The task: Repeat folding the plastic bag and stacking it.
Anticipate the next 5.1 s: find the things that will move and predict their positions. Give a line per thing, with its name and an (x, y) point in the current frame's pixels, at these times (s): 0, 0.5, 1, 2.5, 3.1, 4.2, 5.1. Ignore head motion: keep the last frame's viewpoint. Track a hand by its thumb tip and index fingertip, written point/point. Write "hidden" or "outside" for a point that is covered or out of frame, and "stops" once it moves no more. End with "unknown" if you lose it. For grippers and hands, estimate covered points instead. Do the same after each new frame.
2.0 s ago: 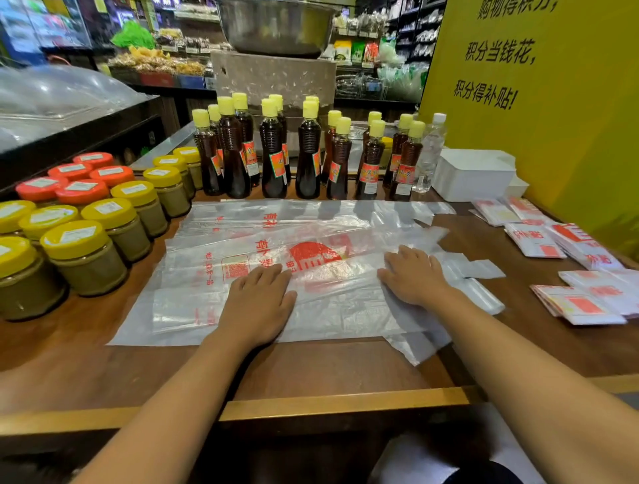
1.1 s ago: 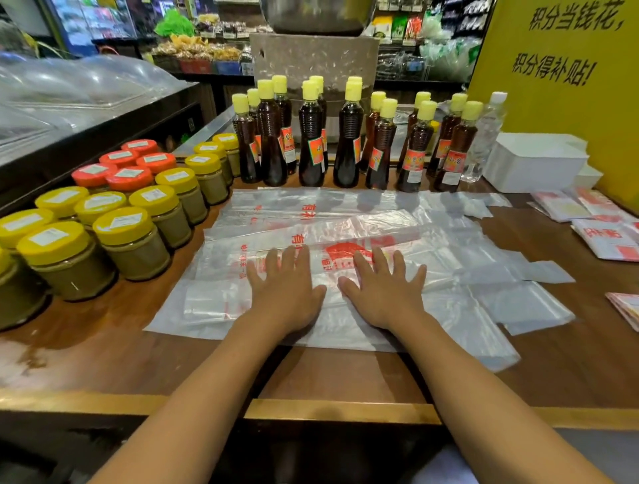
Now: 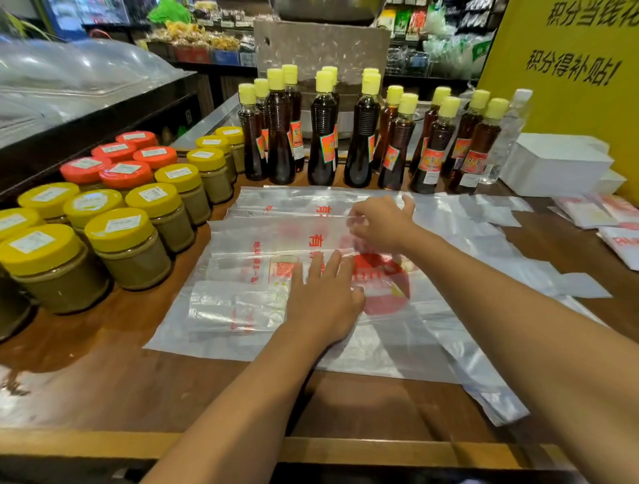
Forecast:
translucent plastic bag with red print: (359, 274) (364, 296) (355, 296) (346, 299) (358, 289) (370, 289) (378, 313)
left hand: (357, 282)/(351, 253) (348, 290)/(366, 281) (339, 274)/(330, 261) (331, 265)/(320, 246) (321, 270)/(301, 241) (363, 279)/(357, 279) (366, 319)/(359, 318)
right hand: (353, 225)/(348, 225) (360, 269)/(346, 272) (363, 275)/(354, 274) (359, 276)/(362, 280) (391, 280)/(399, 251) (389, 265)/(390, 258) (387, 317)/(386, 316)

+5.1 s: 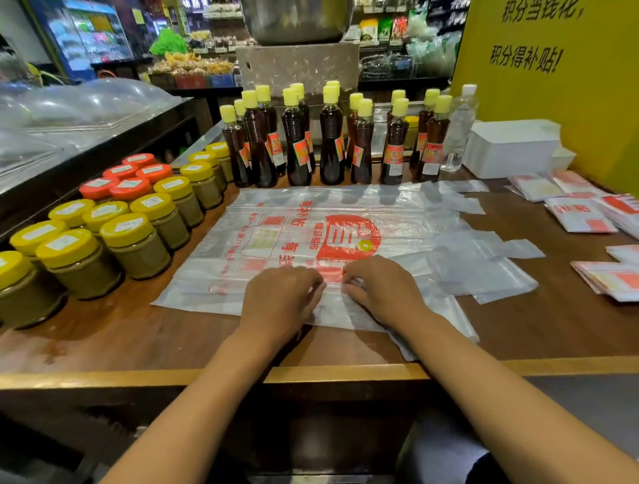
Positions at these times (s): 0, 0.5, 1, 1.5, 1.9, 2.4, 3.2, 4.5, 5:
translucent plastic bag with red print: (333, 279) (334, 284) (328, 282) (333, 283) (347, 284) (309, 282) (306, 283) (322, 283) (321, 281)
left hand: (321, 283)/(317, 284) (324, 294)/(326, 292) (319, 277)/(308, 285) (315, 277)/(308, 251) (316, 278)/(310, 253) (299, 274)/(297, 253) (231, 272)/(214, 248) (379, 284)/(387, 260) (372, 286)/(386, 269)
right hand: (343, 283)/(343, 283) (346, 294)/(345, 294) (337, 281)/(356, 293) (348, 287)/(351, 260) (418, 277)/(420, 250) (315, 281)/(318, 255) (308, 287)/(317, 256) (433, 267)/(423, 264) (425, 273)/(427, 270)

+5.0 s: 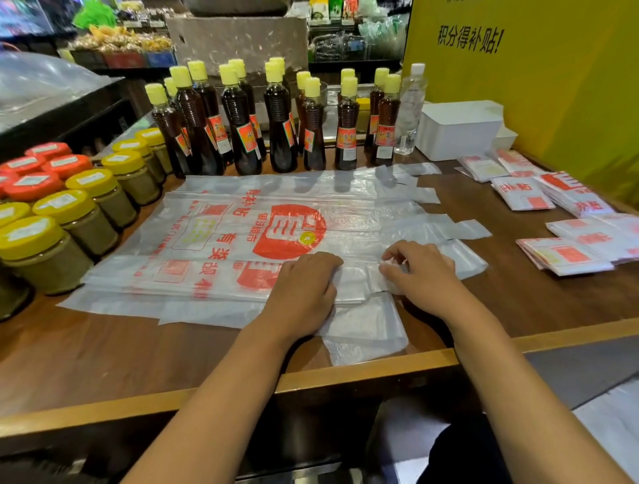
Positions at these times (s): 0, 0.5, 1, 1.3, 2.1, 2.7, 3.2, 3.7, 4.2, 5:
translucent plastic bag with red print: (272, 278) (267, 276) (252, 279) (230, 285) (226, 294) (220, 292) (237, 293) (232, 294) (246, 288) (297, 256)
left hand: (326, 280)/(341, 261) (346, 288)/(344, 262) (326, 284)/(334, 246) (269, 249)/(273, 206) (297, 276)/(301, 258) (292, 271)/(289, 238) (314, 296)/(319, 279) (316, 304)/(319, 282) (312, 308)/(323, 280) (305, 309)/(296, 320)
right hand: (380, 262)/(382, 258) (397, 246)/(385, 249) (350, 268)/(347, 236) (350, 282)/(321, 266) (340, 270)/(353, 256) (357, 263)/(361, 246) (369, 249)/(369, 240) (318, 256)/(307, 246) (323, 253)/(317, 249) (329, 300)/(331, 295)

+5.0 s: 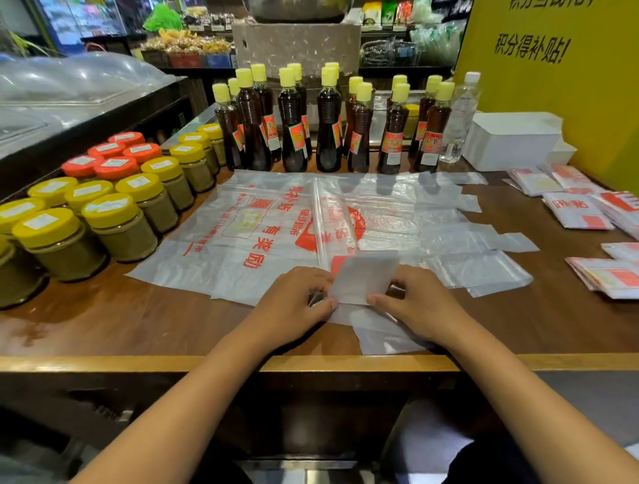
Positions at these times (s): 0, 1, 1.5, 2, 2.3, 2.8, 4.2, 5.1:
translucent plastic bag with red print: (339, 250) (324, 243) (322, 242) (321, 240) (319, 240) (322, 243) (331, 228) (328, 237)
left hand: (343, 300)/(333, 310) (323, 282)/(315, 298) (313, 270)/(300, 274) (312, 276)/(313, 247) (314, 269)/(315, 250) (313, 270)/(311, 241) (288, 206)/(315, 222) (321, 254)/(307, 231)
right hand: (366, 294)/(367, 290) (352, 266)/(361, 285) (347, 261)/(353, 255) (346, 270)/(337, 260) (333, 269)/(330, 257) (336, 268)/(330, 244) (352, 243)/(347, 249) (352, 241)/(349, 231)

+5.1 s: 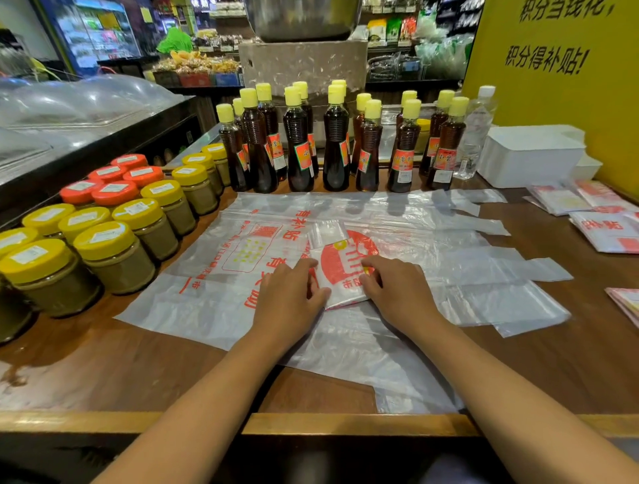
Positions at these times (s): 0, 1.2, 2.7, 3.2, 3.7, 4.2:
translucent plastic bag with red print: (337, 265) (330, 276) (345, 258) (327, 258) (327, 268) (324, 273)
left hand: (330, 285)/(315, 258) (335, 288)/(331, 257) (339, 270)/(343, 257) (321, 264)/(311, 257) (320, 272)/(322, 243) (318, 276)/(317, 249)
right hand: (364, 271)/(360, 258) (333, 289)/(337, 268) (352, 266)/(343, 264) (345, 269)/(344, 255) (344, 276)/(330, 251) (337, 272)/(337, 269)

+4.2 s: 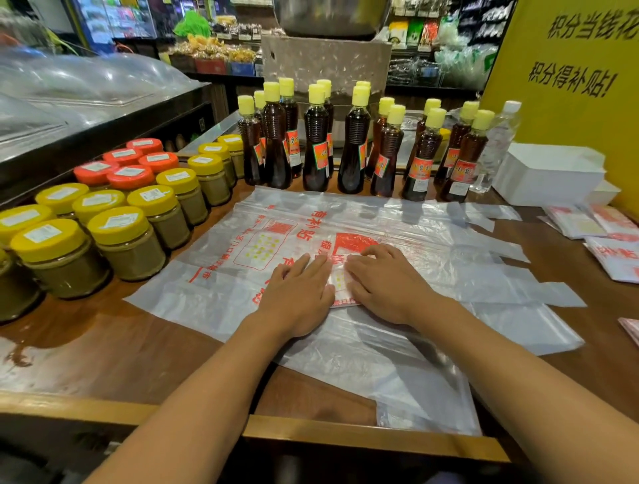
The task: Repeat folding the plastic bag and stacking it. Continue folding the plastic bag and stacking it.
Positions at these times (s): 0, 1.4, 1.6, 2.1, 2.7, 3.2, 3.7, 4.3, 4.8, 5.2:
translucent plastic bag with red print: (341, 279) (370, 314) (439, 320) (586, 318) (567, 265) (565, 244) (589, 262) stops
translucent plastic bag with red print: (351, 245) (351, 245) (351, 245) (351, 245) (351, 245) (351, 245) (343, 261) (338, 261) (349, 259) (350, 261)
left hand: (330, 280)/(330, 252) (332, 285)/(322, 283) (352, 291)/(349, 257) (515, 323)/(506, 308) (518, 321)/(514, 313) (523, 306)/(521, 280) (431, 279)/(425, 257) (330, 352)/(325, 289) (317, 325)/(316, 325) (334, 361)/(327, 328)
right hand: (350, 278)/(348, 273) (356, 319)/(366, 308) (422, 332)/(426, 307) (567, 333)/(560, 314) (554, 277)/(550, 271) (555, 251)/(552, 239) (401, 327)/(404, 296) (394, 312)/(398, 285) (375, 338)/(375, 314) (378, 341)/(387, 339)

